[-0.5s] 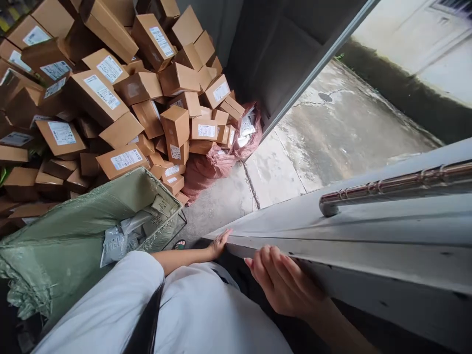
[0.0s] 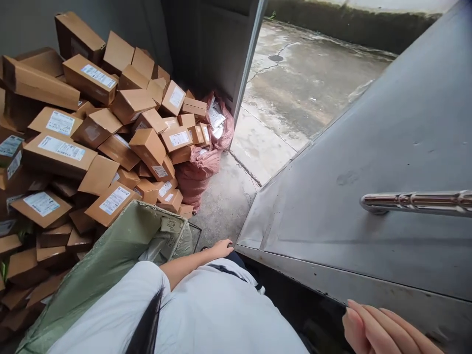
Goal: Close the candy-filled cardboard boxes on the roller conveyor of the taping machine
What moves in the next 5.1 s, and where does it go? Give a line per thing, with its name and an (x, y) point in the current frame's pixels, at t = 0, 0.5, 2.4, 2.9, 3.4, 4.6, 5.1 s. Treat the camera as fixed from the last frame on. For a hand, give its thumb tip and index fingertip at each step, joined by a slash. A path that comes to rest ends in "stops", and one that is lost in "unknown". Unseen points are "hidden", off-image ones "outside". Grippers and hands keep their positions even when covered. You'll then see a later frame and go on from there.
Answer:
gray metal door with steel handle: (338, 174) (356, 164) hidden hidden hidden hidden hidden
small cardboard box with taped seam: (201, 135) (201, 135) (201, 135) (201, 135) (201, 135) (201, 135) (199, 105)
pink woven sack: (196, 175) (196, 175) (204, 164) (200, 148) (194, 151) stops

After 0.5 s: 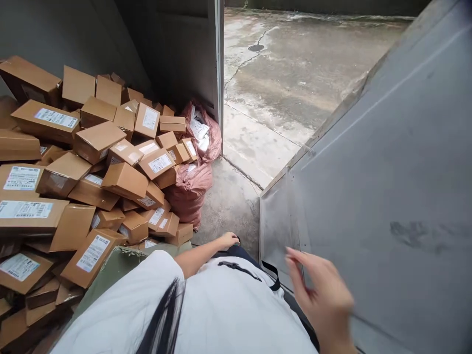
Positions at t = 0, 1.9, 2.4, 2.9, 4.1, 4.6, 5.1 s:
oblong taped cardboard box: (126, 183) (126, 183) (126, 183) (126, 183) (126, 183) (126, 183) (135, 156)
small cardboard box with taped seam: (185, 151) (185, 151) (185, 151) (185, 151) (185, 151) (177, 120) (186, 126)
pink woven sack: (189, 193) (194, 181) (186, 167) (179, 172) stops
right hand: (291, 267)/(288, 259) (187, 157)/(190, 158) unknown

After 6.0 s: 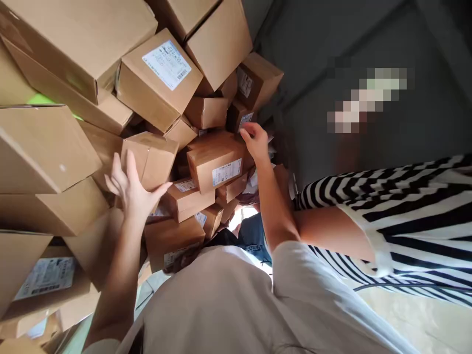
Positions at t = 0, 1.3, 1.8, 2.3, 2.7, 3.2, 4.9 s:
oblong taped cardboard box: (150, 160) (149, 179) (154, 160) hidden hidden hidden hidden
flat cardboard box with white label: (218, 162) hidden hidden (193, 58) hidden hidden hidden
small cardboard box with taped seam: (240, 118) (241, 106) (241, 106) hidden hidden hidden hidden
pink woven sack: (190, 258) (190, 258) (190, 258) (190, 258) (190, 258) (190, 258) (208, 252)
left hand: (171, 184)/(132, 156) (155, 194)/(114, 179) (164, 156)/(111, 135) (44, 34)/outside (185, 240)/(175, 223) (213, 268)/(219, 250) (174, 248)/(172, 246)

